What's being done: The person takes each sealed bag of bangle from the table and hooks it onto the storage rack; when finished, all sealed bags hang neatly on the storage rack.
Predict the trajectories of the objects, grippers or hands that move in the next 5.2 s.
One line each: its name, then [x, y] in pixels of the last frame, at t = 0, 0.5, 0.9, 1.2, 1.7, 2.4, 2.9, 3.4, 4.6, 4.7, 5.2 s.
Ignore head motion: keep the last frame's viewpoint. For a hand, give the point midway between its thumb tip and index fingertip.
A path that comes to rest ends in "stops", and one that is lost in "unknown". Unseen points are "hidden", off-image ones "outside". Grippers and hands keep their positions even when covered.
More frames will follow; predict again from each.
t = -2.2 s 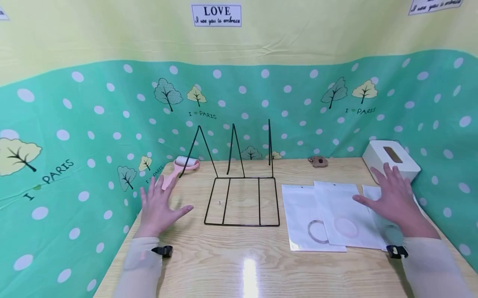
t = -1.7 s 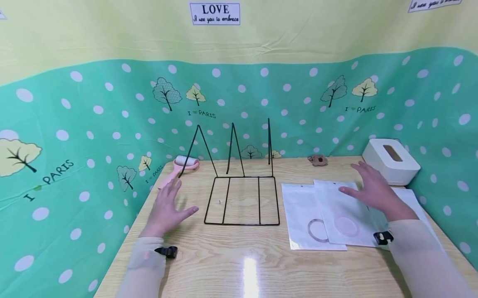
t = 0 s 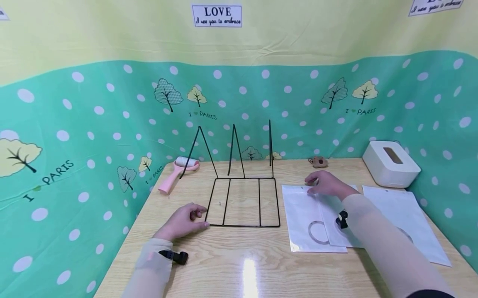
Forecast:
sealed bag with dark bangle: [311, 219] [310, 218] [311, 217] [308, 208] [302, 200] [304, 197] [312, 187] [337, 187] [312, 201] [307, 202] [284, 206]
right hand: [305, 188] [305, 191] [306, 188] [308, 178] [309, 170] [322, 172] [335, 167] [349, 162] [329, 175] [325, 175] [298, 179]

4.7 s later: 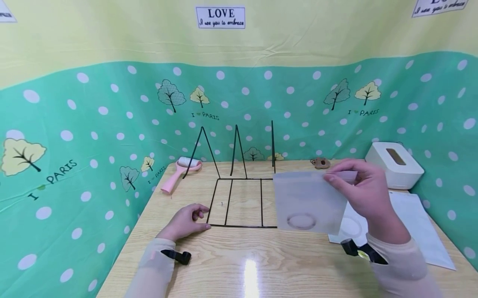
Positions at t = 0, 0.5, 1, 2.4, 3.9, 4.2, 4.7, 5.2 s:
sealed bag with dark bangle: [310, 202] [287, 207] [267, 206] [239, 207] [217, 201] [212, 204] [202, 202] [193, 200]
left hand: [206, 220] [206, 220] [206, 220] [212, 226] [192, 213] [187, 214] [177, 211] [171, 209]
right hand: [328, 175] [301, 180] [280, 182] [249, 185] [235, 189] [229, 191] [223, 189] [213, 188]

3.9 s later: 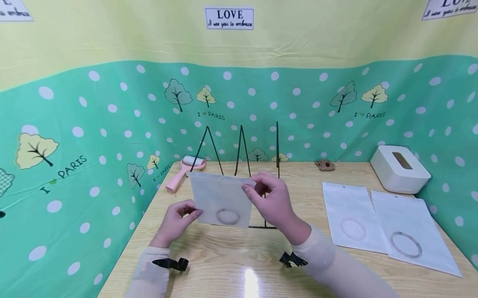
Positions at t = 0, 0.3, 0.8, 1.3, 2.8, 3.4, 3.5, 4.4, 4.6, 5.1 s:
sealed bag with dark bangle: [222, 200] [216, 203] [207, 200] [198, 199] [199, 183] [202, 175] [203, 173] [206, 165] stops
left hand: [197, 212] [192, 212] [181, 209] [176, 207] [176, 198] [181, 189] [182, 187] [186, 179] stops
right hand: [241, 188] [235, 190] [229, 188] [219, 187] [217, 168] [220, 157] [221, 155] [222, 147] stops

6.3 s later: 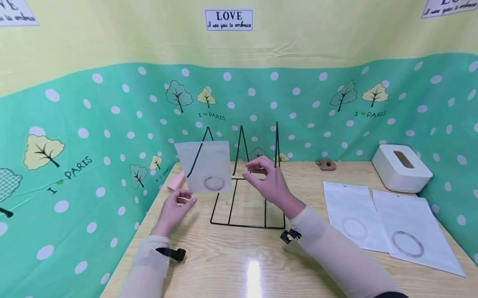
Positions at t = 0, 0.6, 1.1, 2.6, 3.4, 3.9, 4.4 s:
left hand: [189, 197] [201, 207] [207, 211] [211, 218] stops
right hand: [242, 172] [274, 178] [303, 170] [375, 153] [362, 163] [355, 172] [354, 179]

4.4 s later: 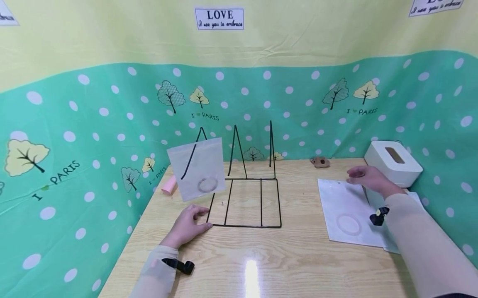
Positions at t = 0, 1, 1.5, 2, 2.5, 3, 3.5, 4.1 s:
sealed bag with pale pink bangle: [347, 212] [346, 212] [344, 205] [343, 201] [342, 199] stops
right hand: [348, 177] [347, 182] [348, 176] [352, 170] [353, 167] [356, 164] [364, 167] [366, 169]

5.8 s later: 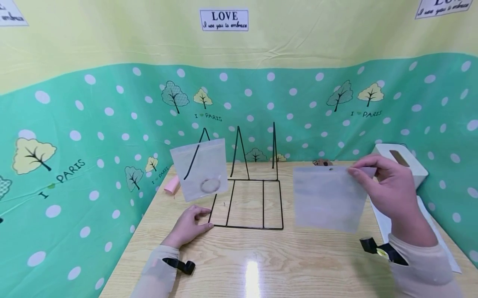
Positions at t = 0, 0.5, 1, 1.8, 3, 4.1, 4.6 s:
sealed bag with pale pink bangle: [330, 199] [316, 199] [305, 200] [284, 200] [259, 206] [249, 203] [240, 201]
right hand: [353, 171] [339, 172] [325, 172] [299, 174] [270, 182] [267, 185] [263, 183]

